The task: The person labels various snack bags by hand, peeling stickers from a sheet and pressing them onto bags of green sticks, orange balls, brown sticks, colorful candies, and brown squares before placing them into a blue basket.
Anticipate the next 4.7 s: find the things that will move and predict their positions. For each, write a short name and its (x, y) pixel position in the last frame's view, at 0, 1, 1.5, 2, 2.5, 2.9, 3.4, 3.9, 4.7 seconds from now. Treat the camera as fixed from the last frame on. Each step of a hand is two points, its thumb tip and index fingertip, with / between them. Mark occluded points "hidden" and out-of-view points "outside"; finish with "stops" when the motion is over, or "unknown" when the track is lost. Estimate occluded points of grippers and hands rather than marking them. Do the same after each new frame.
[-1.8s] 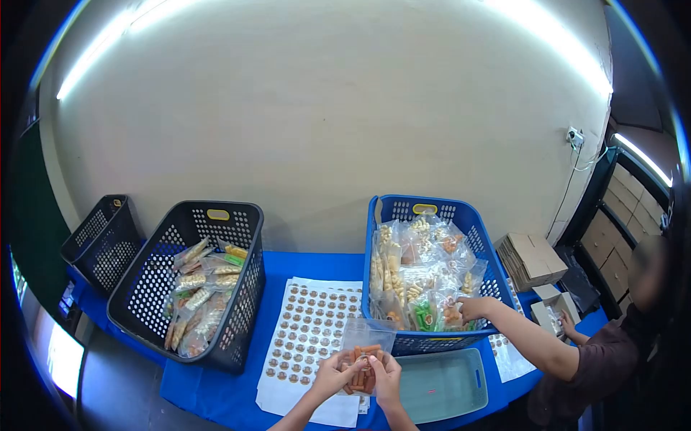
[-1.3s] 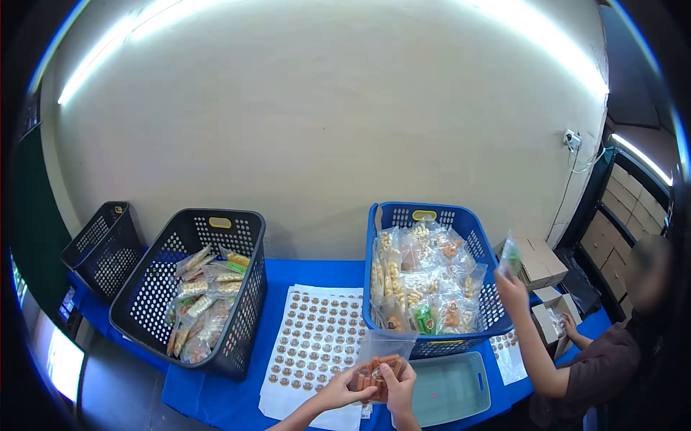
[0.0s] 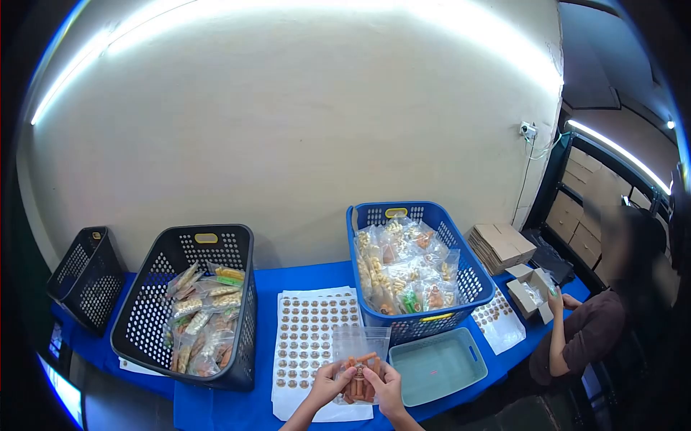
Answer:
clear bag of brown sticks: (360, 366) (323, 401) (325, 416) (309, 397) (296, 395) (303, 411) (303, 402) (303, 402) (302, 418)
left hand: (354, 370)/(354, 367) (282, 377)/(293, 383) (303, 414)/(303, 410) (285, 383)/(287, 386) (282, 373)/(285, 383) (280, 399)/(291, 394) (282, 392)/(283, 391) (288, 381)/(289, 384) (306, 395)/(313, 392)
right hand: (367, 370)/(365, 366) (306, 420)/(312, 412) (305, 423)/(318, 419) (293, 419)/(304, 424) (299, 420)/(302, 406) (288, 416)/(291, 410) (276, 405)/(289, 407) (293, 421)/(300, 420) (306, 423)/(308, 420)

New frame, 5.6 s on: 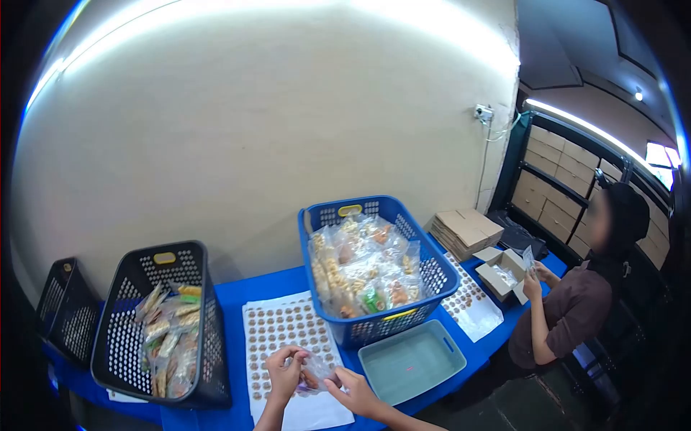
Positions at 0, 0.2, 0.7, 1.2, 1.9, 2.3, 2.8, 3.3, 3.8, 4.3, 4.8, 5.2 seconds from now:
clear bag of brown sticks: (316, 374) (352, 364) (426, 319) (314, 272) (394, 291) stops
clear bag of colorful candies: hidden hidden hidden hidden hidden hidden hidden hidden (201, 339) (180, 310) (271, 402) (265, 395)
left hand: (304, 350)/(306, 354) (357, 334)/(361, 340) (436, 321)/(430, 305) (361, 295)/(353, 281) (249, 359)/(255, 354) (127, 398)/(129, 392) (111, 353)/(115, 351) (205, 362)/(201, 345) (202, 351)/(198, 344) (172, 296)/(169, 291) (259, 430)/(267, 429) outside/(243, 409)
right hand: (327, 382)/(334, 383) (390, 368)/(388, 367) (454, 331)/(447, 325) (458, 365)/(454, 362) (415, 364)/(411, 367) (376, 340)/(375, 326) (289, 416)/(283, 395) outside/(329, 417) (322, 429)/(327, 416) (330, 428)/(332, 417) (300, 398)/(289, 393) (282, 415)/(279, 396)

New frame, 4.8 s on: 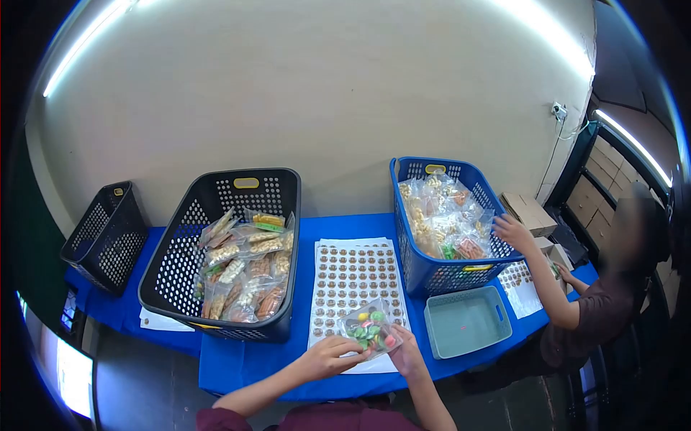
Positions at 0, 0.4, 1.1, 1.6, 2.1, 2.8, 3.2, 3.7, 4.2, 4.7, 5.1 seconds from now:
clear bag of colorful candies: (370, 329) (365, 322) (348, 340) (337, 349) (234, 285) (235, 286) (235, 288) (241, 284) (352, 335) (348, 336) (366, 326)
round brown sticker: (375, 333) (375, 333) (375, 333) (375, 333) (375, 333) (375, 333) (375, 336) (383, 357) (404, 357) (401, 340) (375, 343)
left hand: (354, 359)/(368, 355) (347, 362)/(346, 333) (336, 324)/(350, 332) (333, 348)/(340, 343) (220, 295)/(228, 287) (218, 295)/(229, 287) (217, 297)/(227, 290) (222, 293)/(233, 288) (346, 334)/(351, 332) (352, 343)/(347, 330) (369, 339)/(365, 323)
right hand: (398, 327)/(380, 323) (378, 344)/(380, 322) (372, 368)/(379, 354) (365, 360)/(356, 366) (373, 345)/(383, 330) (372, 347)/(380, 333) (370, 338)/(375, 336) (379, 358)/(382, 359) (399, 357)/(402, 359) (397, 345)/(401, 340) (374, 350)/(375, 343)

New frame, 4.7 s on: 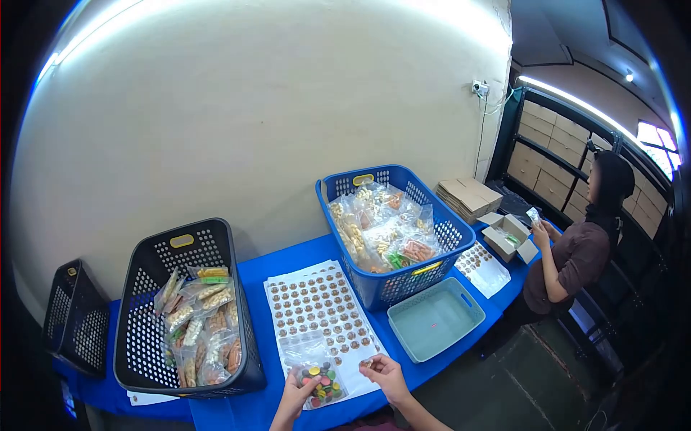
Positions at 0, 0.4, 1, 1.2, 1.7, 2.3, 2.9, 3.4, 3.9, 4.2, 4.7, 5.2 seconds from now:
clear bag of colorful candies: (313, 373) (326, 360) (305, 362) (304, 361) (295, 367) (311, 384) (314, 389) (319, 382) (333, 376) (349, 350) (408, 310) (426, 295)
round brown sticker: (365, 364) (336, 375) (310, 374) (311, 375) (308, 380) (353, 381) (311, 397) (314, 392) (331, 386) (356, 355) (425, 312) (438, 288)
left hand: (319, 378)/(311, 367) (332, 373)/(325, 357) (315, 372)/(308, 360) (316, 375)/(308, 363) (310, 383)/(301, 372) (303, 390)/(307, 378) (314, 398)/(316, 380) (324, 393)/(319, 376) (332, 386)/(328, 369) (354, 362)/(352, 347) (407, 323)/(405, 317) (423, 300)/(422, 299)
right hand: (362, 370)/(365, 364) (340, 382)/(339, 374) (323, 378)/(317, 369) (324, 379)/(321, 369) (323, 384)/(324, 376) (368, 375)/(369, 371) (328, 393)/(331, 389) (328, 391)/(338, 371) (342, 381)/(346, 361) (367, 364)/(370, 355) (424, 326)/(426, 321) (437, 300)/(436, 298)

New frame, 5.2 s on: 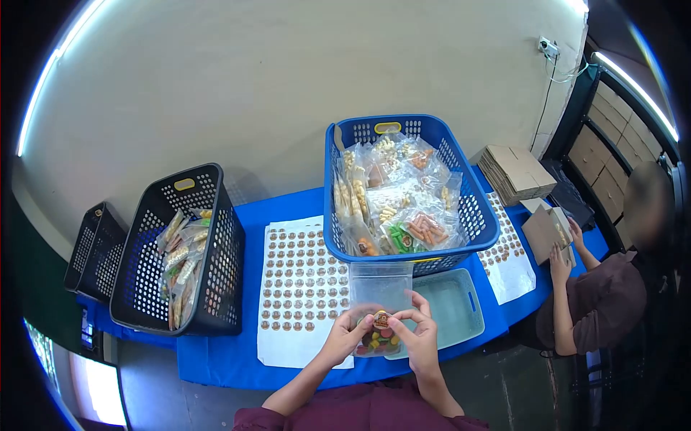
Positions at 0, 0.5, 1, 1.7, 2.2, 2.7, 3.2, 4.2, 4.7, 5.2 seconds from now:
clear bag of colorful candies: (381, 310) (394, 311) (389, 313) (336, 322) (389, 324) (429, 313) (415, 307) (402, 308) (409, 310) (413, 315)
round brown sticker: (381, 319) (397, 317) (392, 320) (336, 331) (388, 330) (429, 320) (414, 316) (404, 316) (411, 318) (414, 323)
left hand: (372, 316)/(380, 310) (396, 324)/(396, 312) (387, 324)/(389, 314) (335, 323)/(337, 325) (383, 331)/(384, 325) (426, 325)/(422, 318) (406, 312)/(405, 310) (398, 317)/(397, 310) (406, 318)/(405, 315) (410, 318)/(406, 318)
right hand: (391, 322)/(392, 320) (405, 318)/(407, 317) (403, 316)/(411, 304) (338, 338)/(342, 332) (393, 326)/(391, 326) (437, 309)/(432, 316) (421, 309)/(419, 312) (408, 315)/(407, 312) (416, 310)/(413, 314) (418, 327)/(420, 320)

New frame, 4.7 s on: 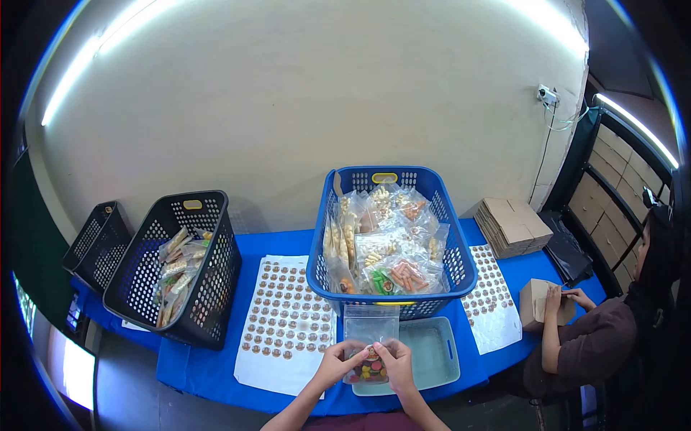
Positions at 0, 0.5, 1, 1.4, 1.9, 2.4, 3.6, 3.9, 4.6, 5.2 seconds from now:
clear bag of colorful candies: (370, 345) (375, 350) (373, 355) (353, 367) (317, 356) (370, 353) (269, 348) (331, 364) (473, 356) (436, 279)
round brown sticker: (371, 352) (375, 358) hidden hidden hidden hidden (271, 349) (332, 367) (391, 320) (430, 282)
left hand: (366, 352)/(368, 349) (372, 352)/(370, 353) (356, 339)/(358, 338) (352, 348)/(351, 347) (305, 328)/(305, 331) (364, 358)/(365, 348) (238, 312)/(248, 320) (315, 318)/(314, 330) (297, 321)/(301, 317) (271, 334)/(272, 332)
right hand: (376, 346)/(374, 349) (377, 362)/(380, 355) (384, 362)/(392, 347) (359, 362)/(365, 360) (336, 369)/(346, 370) (362, 358)/(367, 354) (359, 373)/(348, 377) (371, 376)/(362, 378) (471, 364)/(463, 367) (463, 303)/(445, 300)

